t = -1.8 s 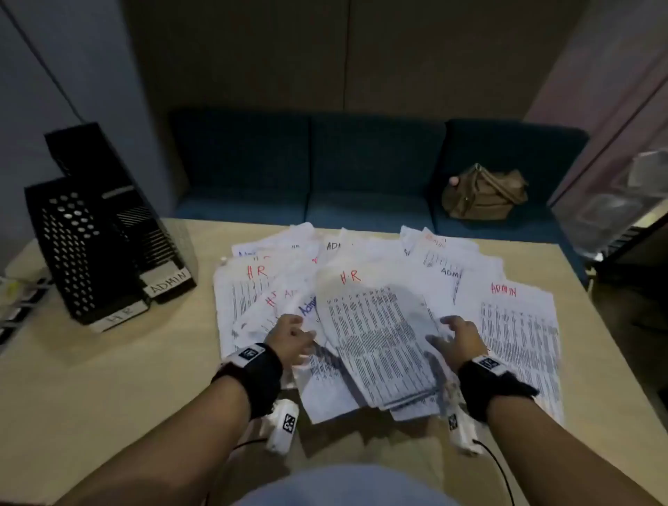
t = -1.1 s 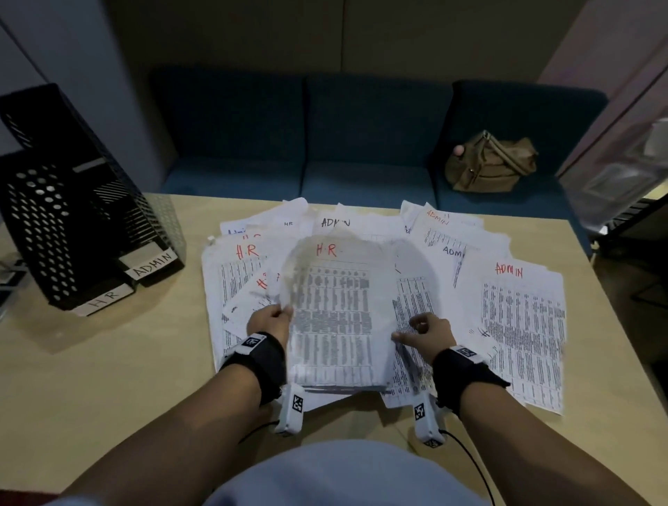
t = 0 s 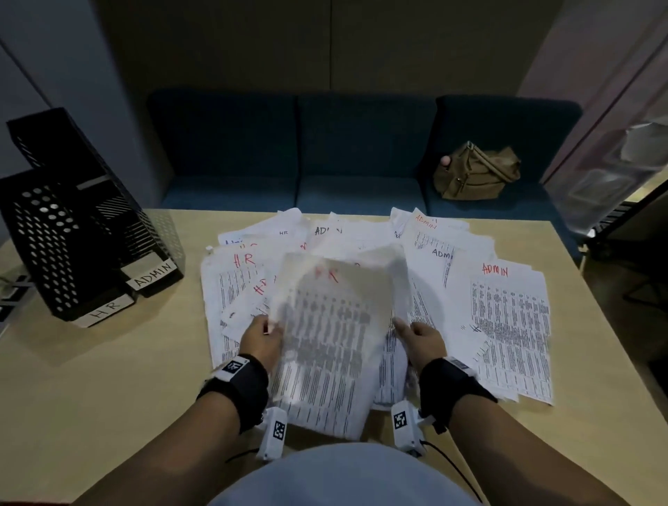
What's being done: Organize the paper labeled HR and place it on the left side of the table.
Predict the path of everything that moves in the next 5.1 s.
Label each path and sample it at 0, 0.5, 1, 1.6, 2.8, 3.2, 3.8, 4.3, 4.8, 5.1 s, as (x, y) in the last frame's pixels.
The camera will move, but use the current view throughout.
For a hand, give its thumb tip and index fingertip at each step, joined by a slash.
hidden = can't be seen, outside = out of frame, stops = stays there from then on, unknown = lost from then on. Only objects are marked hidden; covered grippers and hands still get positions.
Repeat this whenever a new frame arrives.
stack of papers labeled HR: (329, 342) (339, 358) (340, 363) (326, 368) (348, 388) (360, 397) (373, 401) (371, 391) (370, 393) (339, 388)
printed sheet marked H.R in red: hidden hidden hidden hidden hidden hidden (417, 308) (417, 308) (391, 298) (351, 379)
left hand: (278, 323)/(274, 328) (309, 323)/(292, 302) (308, 329)/(303, 333) (303, 324)/(297, 323) (321, 366)/(307, 348) (326, 353)/(331, 342) (341, 361)/(332, 345) (339, 347)/(328, 343) (339, 350)/(326, 333) (297, 334)/(293, 331)
right hand: (391, 322)/(412, 339) (391, 339)/(404, 341) (414, 299)/(407, 303) (420, 317)/(452, 305) (437, 326)/(448, 300) (452, 323)/(450, 315) (445, 379)/(437, 376) (432, 342)/(449, 321) (435, 346)/(433, 337) (401, 388)/(391, 386)

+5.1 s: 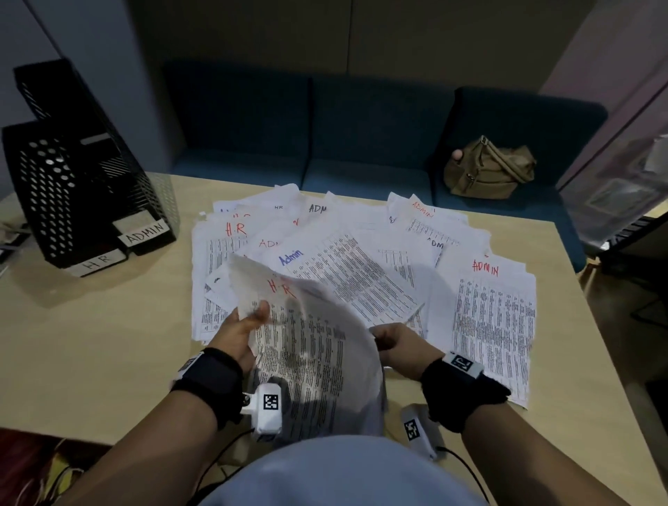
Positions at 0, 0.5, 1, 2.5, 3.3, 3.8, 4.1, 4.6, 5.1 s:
stack of papers labeled HR: (311, 360) (138, 351) (96, 344) stops
stack of papers labeled Admin: (344, 276) (344, 276) (347, 286) (310, 324) (255, 312) (250, 317) (250, 317) (265, 311) (289, 305)
printed sheet marked HR in red: hidden hidden hidden hidden (310, 182) (194, 287) (126, 345) (99, 345) (99, 345)
left hand: (273, 301)/(270, 298) (87, 305)/(84, 289) (182, 273)/(186, 272) (263, 303)/(268, 304) (240, 284)/(215, 277) (155, 290)/(152, 295) (67, 345)/(61, 353) (232, 293)/(218, 285) (261, 301)/(251, 294)
right hand: (370, 365)/(359, 361) (356, 312)/(396, 279) (387, 301)/(401, 298) (356, 313)/(369, 313) (353, 194)/(341, 143) (248, 272)/(237, 246) (310, 311)/(337, 282) (337, 312)/(339, 316) (342, 359)/(370, 302)

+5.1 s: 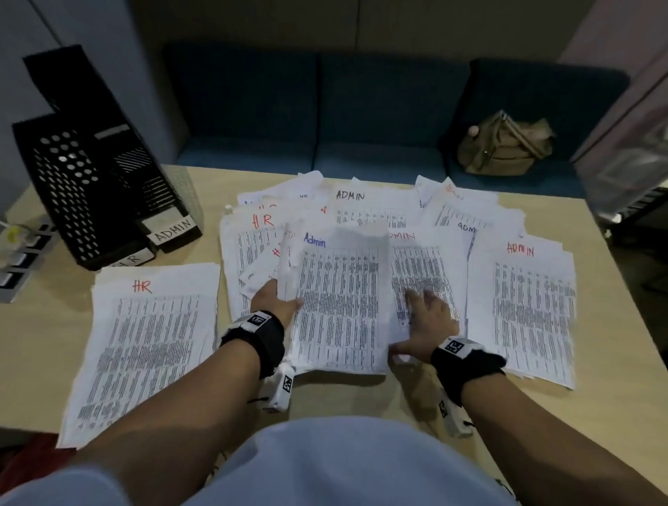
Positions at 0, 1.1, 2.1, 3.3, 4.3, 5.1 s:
stack of papers labeled Admin: (336, 299) (354, 297) (370, 300) (383, 303) (374, 298) (375, 287)
sheets marked ADMIN in red: (527, 311) (527, 311) (527, 311) (427, 289) (419, 283) (361, 294)
left hand: (300, 296)/(288, 289) (330, 272)/(315, 270) (319, 304)/(310, 293) (372, 299)/(370, 294) (357, 287)/(345, 285) (327, 300)/(310, 282)
right hand: (386, 350)/(409, 291) (366, 305)/(370, 312) (444, 356)/(459, 310) (376, 316)/(387, 309) (409, 303)/(402, 314) (464, 289)/(500, 294)

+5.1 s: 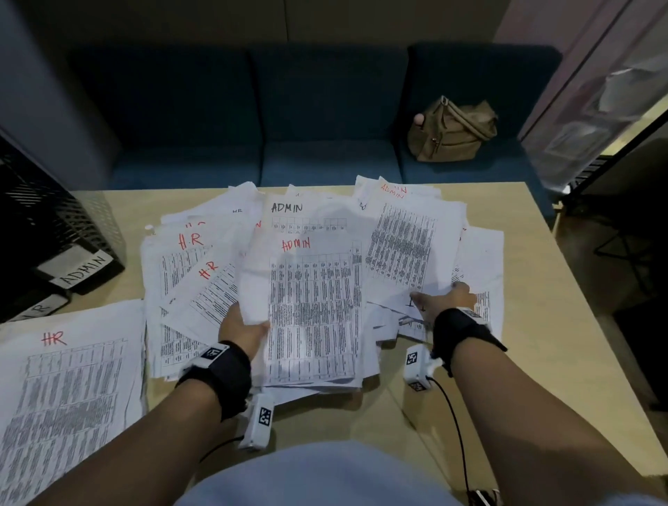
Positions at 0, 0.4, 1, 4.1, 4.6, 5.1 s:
stack of papers labeled Admin: (311, 308) (306, 312) (314, 311) (174, 317) (213, 317) (249, 318)
sheets marked ADMIN and I.T: (407, 248) (442, 224) (308, 308) hidden hidden hidden
small bunch of HR sheets: hidden hidden hidden (278, 298) (329, 280) (259, 279)
left hand: (268, 324)/(249, 306) (253, 324)/(218, 288) (293, 314)/(276, 301) (179, 335)/(194, 344) unknown
right hand: (410, 292)/(448, 291) (497, 278)/(493, 268) (365, 332)/(367, 324) (314, 311)/(320, 312) (372, 300)/(365, 302) (293, 297)/(294, 292)

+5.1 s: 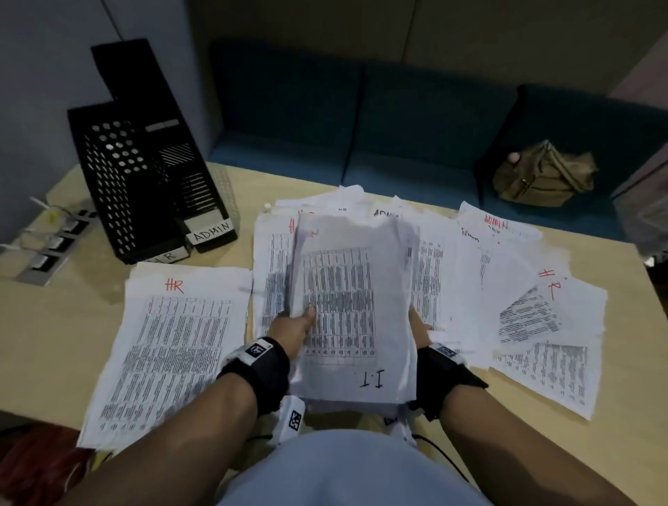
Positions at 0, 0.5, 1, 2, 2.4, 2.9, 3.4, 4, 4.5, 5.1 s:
stack of papers labeled Admin: (350, 311) (344, 313) (370, 315) (361, 328) (345, 338) (352, 348) (379, 337) (390, 361) (386, 355) (413, 342)
small bunch of HR sheets: (367, 276) (300, 254) (207, 319) (173, 338) stops
sheet marked ADMIN in black: (428, 256) (428, 256) (428, 256) (428, 256) (428, 256) (470, 276) (486, 273) hidden hidden hidden
sheet marked ADMIN in red: hidden hidden hidden hidden hidden hidden hidden (456, 282) (477, 285) (453, 295)
left hand: (315, 304)/(301, 310) (299, 311)/(299, 308) (147, 352)/(161, 343) (332, 314)/(322, 302) (322, 317)/(308, 308) (327, 319)/(318, 310) (363, 306)/(352, 301) (378, 325)/(370, 305) (370, 322)/(357, 311) (385, 299)/(389, 294)
right hand: (397, 302)/(394, 298) (363, 319)/(371, 318) (393, 327)/(399, 327) (443, 308)/(454, 303) (447, 301)/(456, 292) (457, 326)/(483, 318) (503, 335)/(498, 328) (486, 325)/(493, 314) (534, 340)/(525, 327) (501, 360)/(501, 357)

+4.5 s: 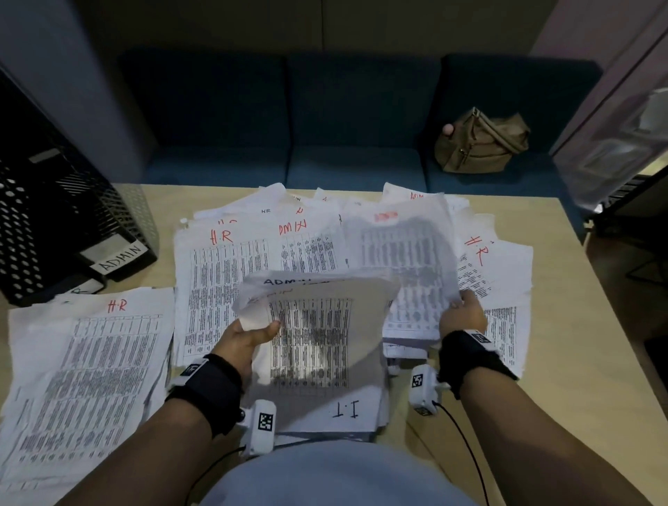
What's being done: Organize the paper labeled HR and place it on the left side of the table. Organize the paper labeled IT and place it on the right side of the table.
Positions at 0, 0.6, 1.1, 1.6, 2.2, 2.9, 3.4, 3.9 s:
stack of papers labeled Admin: (318, 353) (339, 335) (320, 323) (309, 337) (373, 337) (497, 407) (510, 372) (510, 372)
sheet marked ADMIN in red: (402, 266) (361, 283) (347, 247) (352, 318) hidden hidden hidden hidden
bunch of papers labeled HR: (221, 282) (221, 282) (221, 282) (221, 282) (221, 282) (221, 282) (221, 282) (232, 291)
left hand: (286, 325)/(278, 314) (294, 299)/(302, 292) (266, 292)/(276, 290) (266, 313)/(278, 325) (327, 298)/(324, 305) (354, 342)/(353, 328) (213, 325)/(177, 307) (164, 302)/(161, 308)
right hand: (460, 311)/(453, 299) (417, 339)/(412, 337) (391, 295)/(384, 306) (395, 326)/(401, 329) (446, 345)/(432, 351) (559, 383)/(574, 383) (382, 325)/(380, 308) (298, 299)/(318, 291)

